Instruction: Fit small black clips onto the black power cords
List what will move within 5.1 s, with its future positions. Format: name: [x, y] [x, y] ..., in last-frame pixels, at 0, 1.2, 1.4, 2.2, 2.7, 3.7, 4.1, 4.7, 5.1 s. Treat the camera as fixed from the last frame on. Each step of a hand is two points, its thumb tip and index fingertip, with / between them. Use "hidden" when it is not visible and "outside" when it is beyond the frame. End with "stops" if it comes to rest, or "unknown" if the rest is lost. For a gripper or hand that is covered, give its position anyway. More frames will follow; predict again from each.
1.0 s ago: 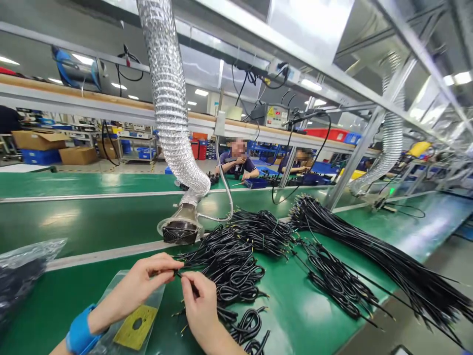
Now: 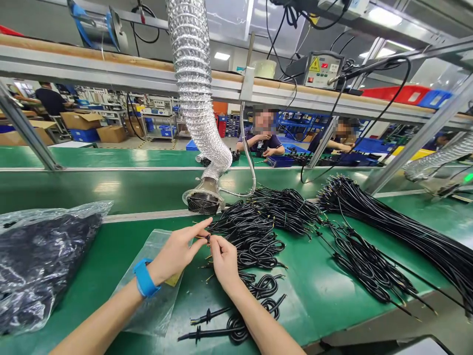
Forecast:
coiled black power cord: [220, 252] [215, 247] [215, 254] [244, 312] [243, 313] hidden hidden hidden hidden
small bunch of coiled black cords: [251, 306] [251, 306] [251, 306] [245, 321] [245, 323] [269, 315] [263, 314] [285, 303] [367, 246]
left hand: [204, 237]/[212, 219] [200, 233]/[208, 226] [199, 233]/[205, 229] [192, 298]/[198, 282] [211, 305]/[211, 298] [218, 320]/[214, 313] [209, 308]/[206, 291] [194, 304]/[192, 296] [202, 301]/[203, 298]
right hand: [212, 237]/[204, 245] [201, 246]/[203, 235] [203, 259]/[209, 256] [241, 337]/[241, 296] [237, 352]/[243, 296] [208, 306]/[209, 310] [221, 324]/[225, 279] [288, 314]/[287, 296] [355, 241]/[374, 248]

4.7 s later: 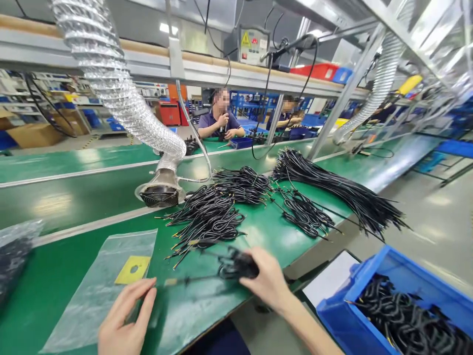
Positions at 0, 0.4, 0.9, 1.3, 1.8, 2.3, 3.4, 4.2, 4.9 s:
small bunch of coiled black cords: [238, 265] [299, 203] hidden hidden hidden hidden hidden hidden hidden
coiled black power cord: hidden hidden [209, 240] [220, 262] [226, 269] [187, 274] [187, 274] [189, 269] [189, 269]
small black clip: hidden hidden hidden hidden hidden hidden [93, 253] [126, 254] [126, 255]
left hand: [151, 297]/[152, 290] [161, 291]/[164, 287] [159, 297]/[171, 292] [17, 346]/[37, 334] outside outside [91, 256]/[99, 246] [125, 254]/[134, 243] [125, 257]/[134, 248]
right hand: [243, 273]/[241, 259] [291, 202]/[304, 204] [209, 244]/[209, 231] [210, 262]/[211, 253] [183, 273]/[183, 270] [137, 275]/[132, 273] [141, 266]/[141, 265] [144, 258]/[142, 263] [145, 256]/[143, 257]

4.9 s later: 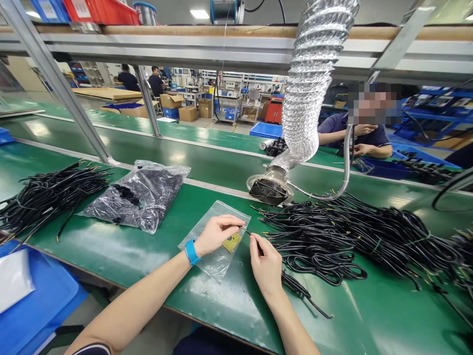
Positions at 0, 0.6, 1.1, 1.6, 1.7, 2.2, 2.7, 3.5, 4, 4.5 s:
coiled black power cord: [291, 283] [291, 283] [291, 276] [267, 262] [267, 263] [263, 258] [262, 260] outside outside outside
small black clip: [241, 227] [244, 232] [245, 243] [246, 239] [247, 242] [247, 243] [244, 240] hidden hidden hidden
left hand: [241, 228]/[246, 224] [245, 232]/[247, 228] [246, 244]/[248, 243] [246, 239]/[247, 235] [246, 242]/[247, 237] [250, 246]/[251, 240] [248, 247]/[250, 240] [254, 245]/[247, 240] unknown
right hand: [253, 238]/[247, 236] [250, 240]/[245, 237] [251, 243]/[246, 254] [252, 243]/[245, 241] [252, 244]/[245, 246] [249, 244]/[243, 254] [249, 245]/[242, 247] outside [465, 328]/outside outside

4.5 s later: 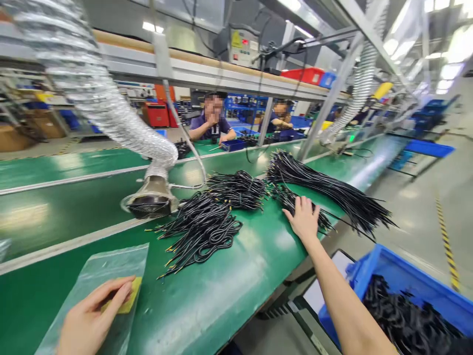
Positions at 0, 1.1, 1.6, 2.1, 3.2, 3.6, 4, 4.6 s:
coiled black power cord: hidden [220, 252] [214, 281] [197, 289] [195, 291] [195, 289] [197, 287] [198, 283]
small black clip: hidden hidden hidden hidden [112, 277] [120, 278] [124, 273] [124, 286]
left hand: [129, 287]/[130, 284] outside outside unknown
right hand: [284, 207]/[295, 197] [216, 260]/[218, 241] [194, 290]/[194, 281] [140, 298]/[137, 295] [139, 283]/[139, 286] [139, 278]/[140, 283] [136, 277]/[137, 286] [136, 287]/[129, 288]

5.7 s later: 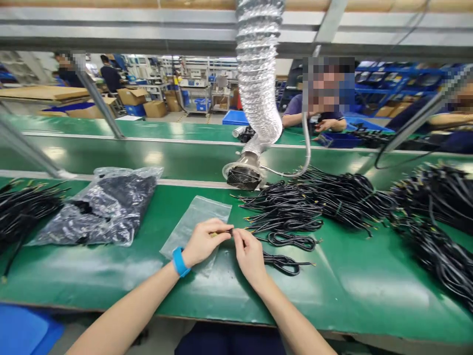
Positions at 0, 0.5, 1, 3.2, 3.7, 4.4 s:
coiled black power cord: [291, 241] [291, 241] [291, 241] [272, 263] [292, 271] [273, 257]
left hand: [230, 233]/[234, 229] [230, 240]/[231, 236] [227, 233]/[229, 226] [95, 220]/[101, 224] [104, 222]/[100, 221] [98, 186]/[98, 182]
right hand: [233, 231]/[227, 237] [232, 234]/[228, 244] [234, 235]/[227, 237] [262, 265]/[255, 248] [241, 239]/[235, 234] [225, 235]/[219, 236]

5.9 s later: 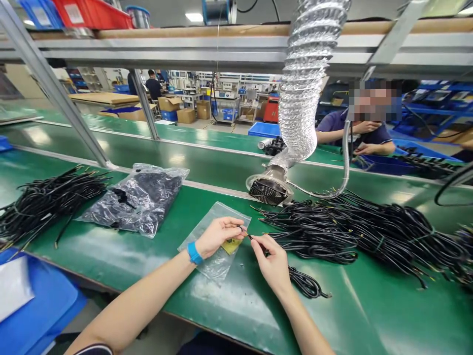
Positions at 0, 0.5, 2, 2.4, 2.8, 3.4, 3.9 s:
small black clip: [242, 228] [242, 230] [242, 229] [244, 233] [249, 242] [247, 241] [248, 246]
left hand: [245, 230]/[244, 223] [243, 227]/[247, 223] [244, 227]/[247, 225] [246, 232]/[249, 228] [249, 244]/[250, 246] [247, 239]/[249, 238] [251, 247]/[252, 248]
right hand: [252, 239]/[246, 240] [253, 239]/[246, 240] [252, 243]/[244, 239] [253, 241]/[245, 239] [252, 246]/[246, 253] [250, 244]/[246, 246] [248, 246]/[248, 261]

